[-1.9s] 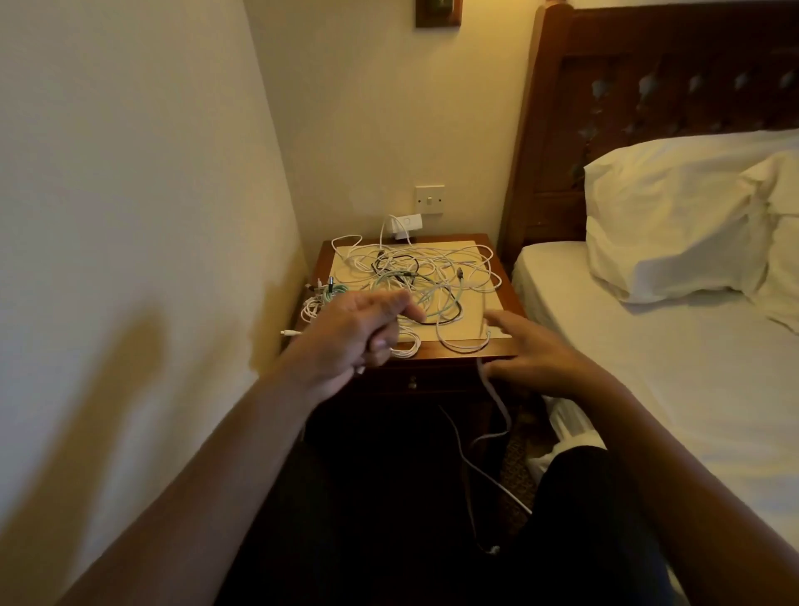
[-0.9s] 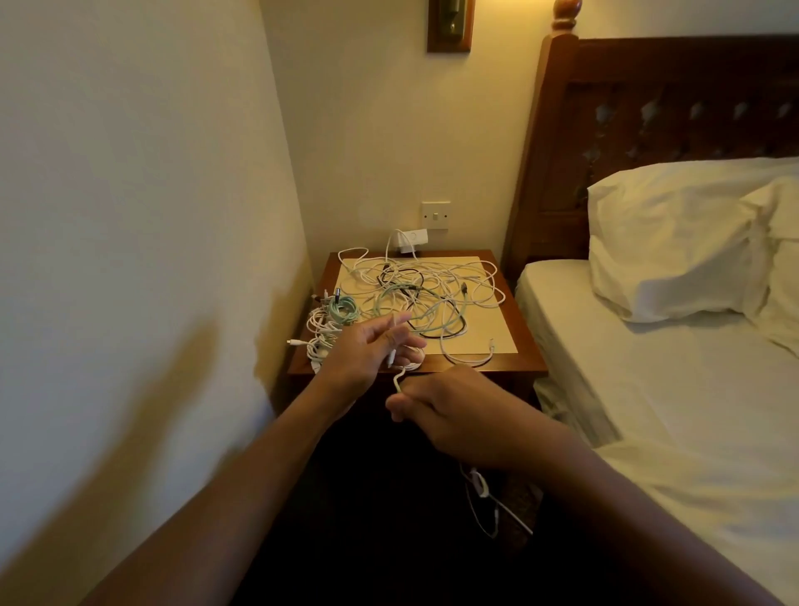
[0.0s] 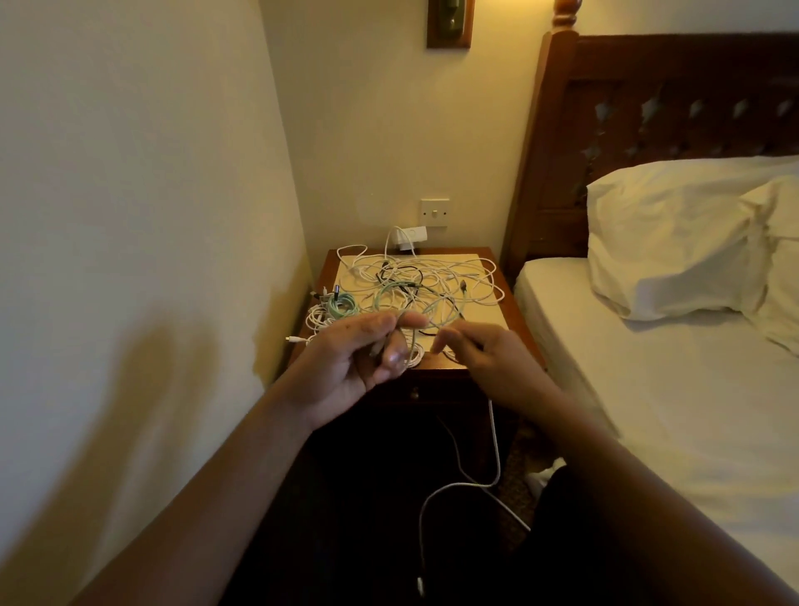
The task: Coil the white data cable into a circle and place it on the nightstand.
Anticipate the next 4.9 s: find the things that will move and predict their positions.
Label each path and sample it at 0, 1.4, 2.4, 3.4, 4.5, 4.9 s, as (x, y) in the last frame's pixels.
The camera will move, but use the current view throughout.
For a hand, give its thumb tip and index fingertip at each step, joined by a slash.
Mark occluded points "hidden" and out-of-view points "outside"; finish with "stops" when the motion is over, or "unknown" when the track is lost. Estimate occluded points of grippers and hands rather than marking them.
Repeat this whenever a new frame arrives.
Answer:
white data cable: (432, 335) (418, 328) (401, 352) (393, 350) (406, 378) (423, 394)
left hand: (396, 316)/(426, 324) (360, 295)/(364, 330) (380, 301)/(406, 308) (407, 309)/(417, 315) (409, 355)/(403, 378) (423, 363)/(425, 390)
right hand: (445, 332)/(434, 351) (532, 375)/(521, 380) (421, 420)/(406, 428) (391, 411)/(383, 416) (470, 378)/(460, 378) (435, 380)/(426, 382)

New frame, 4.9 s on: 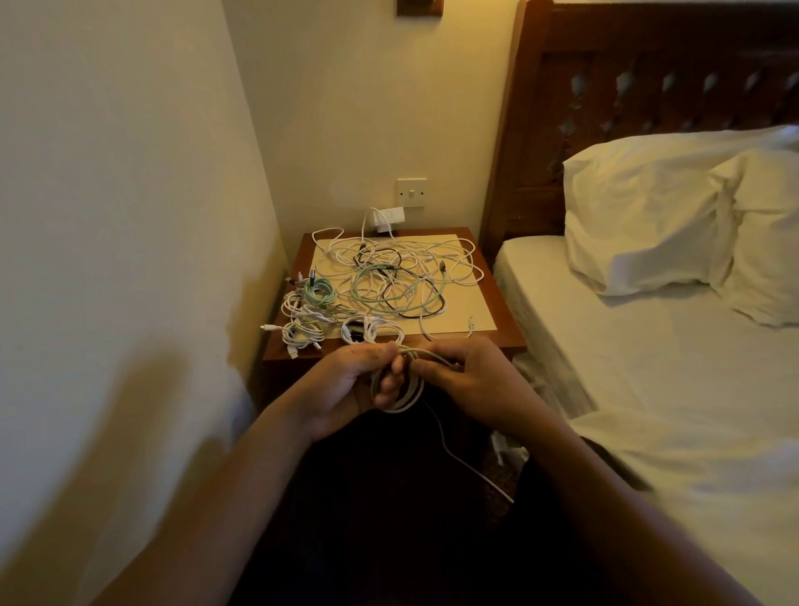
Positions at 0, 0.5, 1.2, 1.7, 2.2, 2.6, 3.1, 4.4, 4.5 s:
white data cable: (402, 379) (383, 363) (406, 373) (405, 383) (361, 363) (388, 386) (411, 402) (406, 377) (405, 366)
left hand: (401, 347)/(403, 374) (367, 338)/(382, 350) (390, 352)/(409, 352) (388, 359)/(402, 360) (344, 337)/(358, 348) (374, 354)/(389, 359) (393, 384)/(393, 374) (387, 378)/(396, 380) (387, 373)/(397, 370)
right hand: (414, 363)/(405, 366) (435, 353)/(421, 356) (441, 369)/(428, 369) (421, 380)/(398, 391) (394, 418)/(390, 421) (411, 398)/(403, 397) (423, 398)/(420, 398) (428, 378)/(420, 362) (422, 386)/(417, 366)

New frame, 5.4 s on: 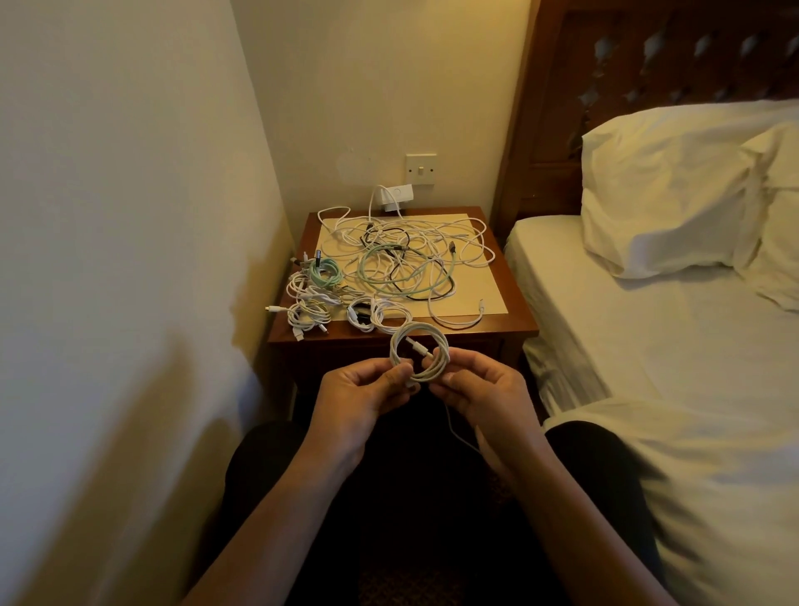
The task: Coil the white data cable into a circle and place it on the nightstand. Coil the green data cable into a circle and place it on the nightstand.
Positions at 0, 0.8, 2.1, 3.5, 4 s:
white data cable: (419, 352) (419, 355) (420, 382) (394, 311) (394, 314)
green data cable: (403, 270) (403, 270) (403, 270) (403, 270) (384, 266)
left hand: (408, 370)/(413, 362) (384, 352)/(413, 353) (397, 370)/(407, 356) (371, 310)/(369, 301) (352, 307)/(355, 301)
right hand: (445, 373)/(434, 353) (444, 360)/(422, 365) (440, 376)/(434, 363) (414, 309)/(415, 306) (388, 260)/(385, 255)

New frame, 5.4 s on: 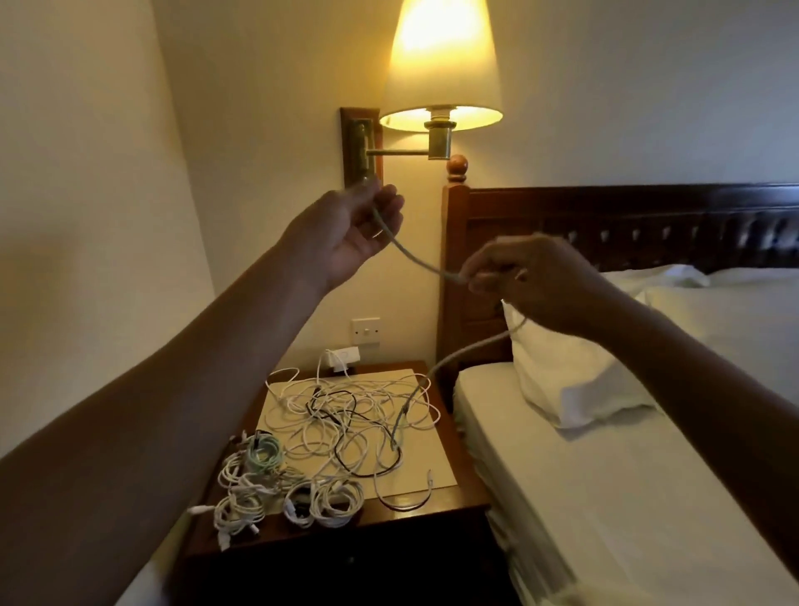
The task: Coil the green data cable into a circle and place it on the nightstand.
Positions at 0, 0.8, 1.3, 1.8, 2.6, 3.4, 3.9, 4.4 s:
green data cable: (459, 280) (478, 419) (440, 472) (344, 419) (284, 576) (299, 562) (180, 522) (284, 499)
left hand: (377, 181)/(388, 188) (243, 308)/(252, 306) (323, 379)/(328, 389) (65, 462)/(46, 512) (240, 465)/(269, 441) (315, 517)/(337, 508) (131, 497)/(133, 542) (242, 462)/(256, 504)
right hand: (475, 283)/(462, 278) (570, 436)/(562, 430) (389, 393)/(358, 416) (520, 381)/(519, 391) outside outside (471, 482)/(460, 489) outside/(446, 559)

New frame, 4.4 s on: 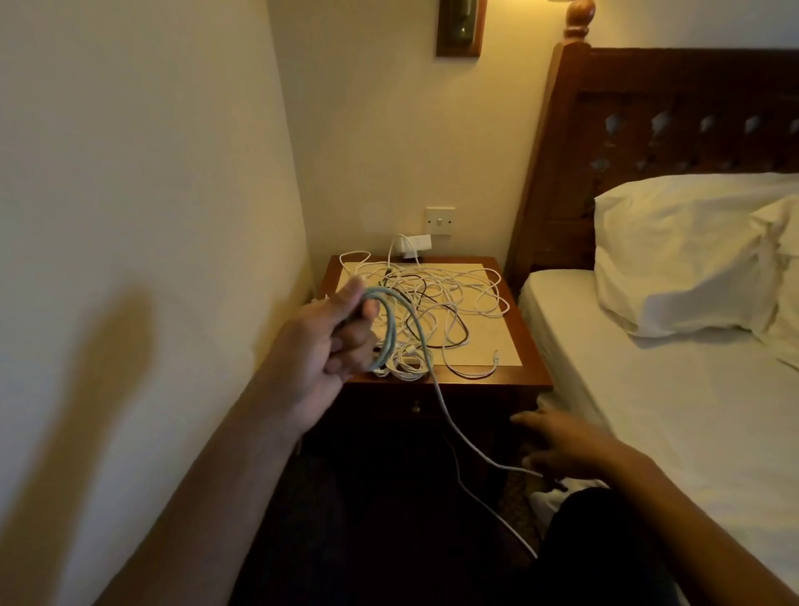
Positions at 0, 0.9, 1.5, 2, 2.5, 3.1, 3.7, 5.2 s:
green data cable: (387, 327) (373, 353) (428, 354) (401, 398) (412, 398) (426, 403) (429, 422) (437, 425)
left hand: (357, 284)/(370, 318) (377, 321)/(379, 363) (416, 303)/(424, 340) (413, 365)/(409, 414) (413, 359)/(428, 382) (421, 369)/(432, 381) (427, 395)/(437, 400) (425, 419)/(434, 409)
right hand: (522, 460)/(506, 419) (478, 333)/(468, 344) (439, 375)/(432, 351) (428, 379)/(421, 378) (430, 397)/(425, 403) (462, 412)/(451, 400) (446, 422)/(419, 424) (467, 440)/(454, 426)

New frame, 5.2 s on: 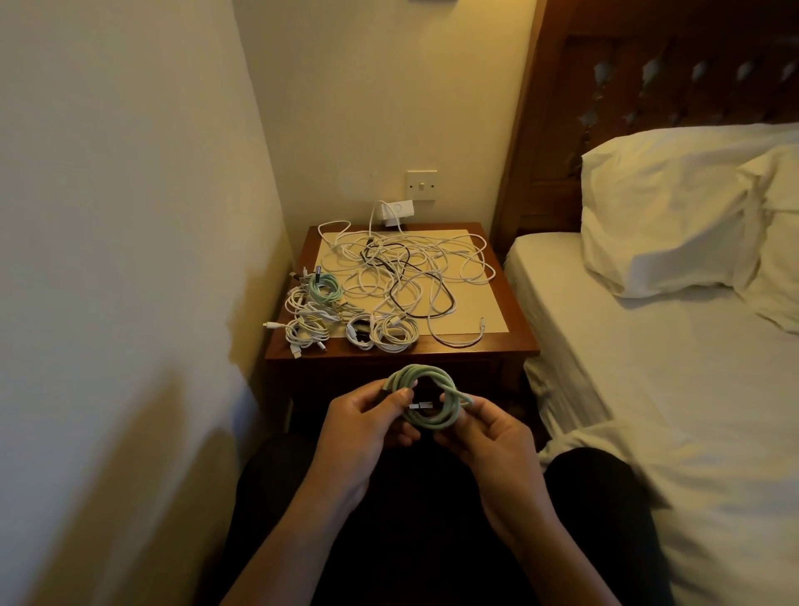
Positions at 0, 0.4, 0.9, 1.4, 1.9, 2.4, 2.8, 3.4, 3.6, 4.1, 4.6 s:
green data cable: (423, 396) (427, 404) (420, 419) (427, 425) (427, 431) (416, 424) (417, 429) (420, 420) (419, 425) (421, 433) (417, 440)
left hand: (410, 391)/(420, 380) (412, 400)/(427, 394) (387, 385)/(414, 379) (411, 412)/(400, 399) (406, 415)/(410, 409) (404, 426)/(403, 401) (408, 428)/(410, 414) (410, 412)/(413, 377) (407, 414)/(413, 378) (405, 414)/(418, 393) (419, 435)/(423, 406)
right hand: (454, 410)/(440, 396) (433, 416)/(423, 411) (427, 421)/(424, 436) (437, 425)/(431, 437) (435, 429)/(425, 437) (427, 434)/(417, 439) (431, 421)/(423, 429) (428, 411)/(421, 406) (439, 410)/(434, 400) (437, 434)/(428, 422) (427, 432)/(428, 431)

